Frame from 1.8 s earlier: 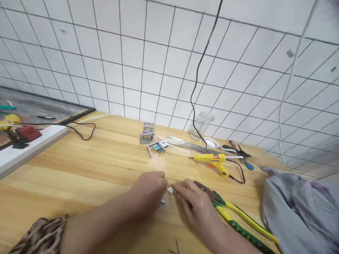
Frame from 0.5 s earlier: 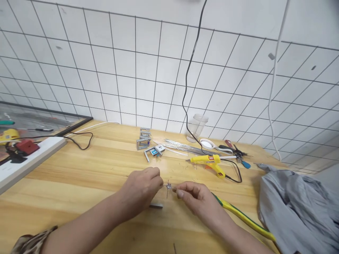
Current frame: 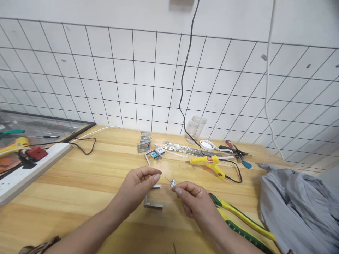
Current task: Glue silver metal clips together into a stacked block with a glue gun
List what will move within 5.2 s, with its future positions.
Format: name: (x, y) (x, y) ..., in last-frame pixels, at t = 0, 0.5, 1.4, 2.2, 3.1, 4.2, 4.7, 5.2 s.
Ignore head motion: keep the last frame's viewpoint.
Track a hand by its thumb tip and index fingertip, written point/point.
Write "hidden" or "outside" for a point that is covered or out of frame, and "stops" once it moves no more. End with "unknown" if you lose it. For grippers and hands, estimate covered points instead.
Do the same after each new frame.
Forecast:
small silver cross-shaped pin assembly: (173, 184) (169, 192) (174, 186) (176, 198) (171, 203) stops
bundle of thin metal rods: (184, 150) (184, 150) (184, 150) (184, 150) (184, 150) (189, 147) (185, 144) (180, 139)
left hand: (161, 175)/(162, 175) (165, 191)/(163, 198) (154, 181)/(153, 181) (154, 166)/(154, 172) (177, 147)/(175, 146) (181, 142)/(180, 139) (180, 139)/(178, 140) (176, 131)/(176, 132)
right hand: (174, 187)/(174, 194) (171, 194)/(171, 199) (177, 184)/(176, 189) (178, 197)/(180, 204) (181, 210)/(176, 210) (177, 145)/(177, 143) unknown

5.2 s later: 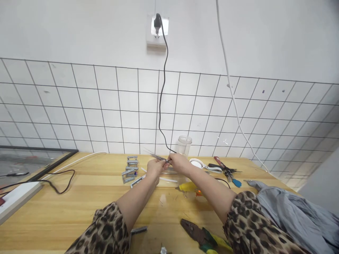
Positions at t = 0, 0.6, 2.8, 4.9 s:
bundle of thin metal rods: (169, 163) (173, 169) (171, 173) (168, 174)
left hand: (164, 155)/(165, 156) (164, 160)/(166, 161) (163, 162)/(164, 164) unknown
right hand: (167, 165)/(167, 161) (169, 162)/(169, 160) (167, 167)/(168, 167) (165, 174)/(166, 172)

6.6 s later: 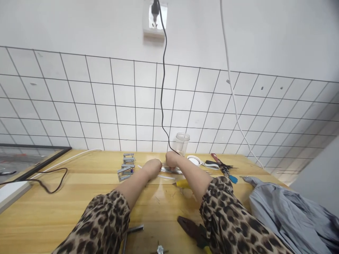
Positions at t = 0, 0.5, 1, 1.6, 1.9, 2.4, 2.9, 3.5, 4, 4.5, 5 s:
U-shaped silver metal clip frame: (132, 235) (132, 235) (132, 235) (132, 235) (132, 235) (132, 235) (135, 244) (131, 248) (128, 246) outside outside
tiny shiny silver disc: hidden hidden hidden (160, 164) (153, 194) (152, 225) (154, 226) (151, 231) outside outside (150, 241)
right hand: (165, 168)/(166, 165) (163, 169)/(164, 166) (160, 171)/(162, 168) (160, 164)/(160, 165) (158, 199)/(152, 196) (154, 224)/(151, 229) (152, 227)/(156, 227) (147, 234)/(154, 231) outside outside (148, 243)/(152, 238)

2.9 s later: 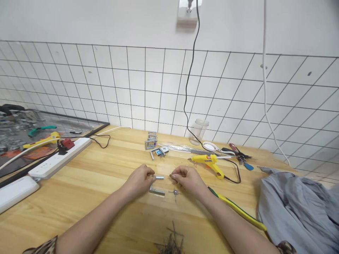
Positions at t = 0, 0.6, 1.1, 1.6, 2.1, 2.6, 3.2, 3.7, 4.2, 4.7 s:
tiny shiny silver disc: (171, 176) (169, 177) (169, 182) (164, 182) (169, 179) stops
left hand: (155, 177)/(155, 180) (155, 179)/(154, 177) (153, 174)/(151, 176) (154, 183)/(154, 187) (157, 190)/(157, 186) (162, 190)/(160, 188) (163, 188)/(162, 188) (163, 187)/(162, 187) stops
right hand: (170, 176)/(172, 177) (167, 176)/(171, 178) (170, 183)/(172, 185) (163, 181)/(163, 182) (168, 178)/(170, 179) (168, 179)/(172, 184) (167, 181)/(170, 185) (169, 181)/(169, 182) (169, 180)/(167, 181) (166, 180)/(169, 186)

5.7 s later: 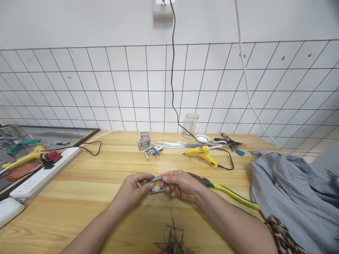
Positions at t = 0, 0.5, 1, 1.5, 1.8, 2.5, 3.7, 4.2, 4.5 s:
right hand: (160, 179)/(160, 182) (160, 180)/(164, 183) (160, 183)/(167, 183) (158, 181)/(163, 186) (158, 181)/(163, 188) (158, 181)/(163, 186) (174, 180)/(172, 181) (183, 187)/(180, 193) (180, 185)/(178, 191)

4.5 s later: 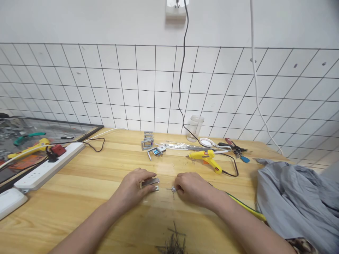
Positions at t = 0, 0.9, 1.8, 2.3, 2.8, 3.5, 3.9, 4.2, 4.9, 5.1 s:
small silver cross-shaped pin assembly: (173, 189) (165, 187) (162, 192) (159, 191) (159, 190) (159, 189) stops
left hand: (155, 186)/(156, 178) (151, 182)/(155, 179) (147, 191)/(151, 183) (148, 189)/(152, 188) stops
right hand: (182, 187)/(180, 193) (173, 186)/(169, 190) (176, 192)/(172, 198) (173, 193)/(169, 198) (172, 192)/(169, 197) (173, 190)/(167, 194) (171, 191)/(161, 187) (165, 194)/(159, 185) (162, 189)/(160, 188) (164, 189)/(160, 188)

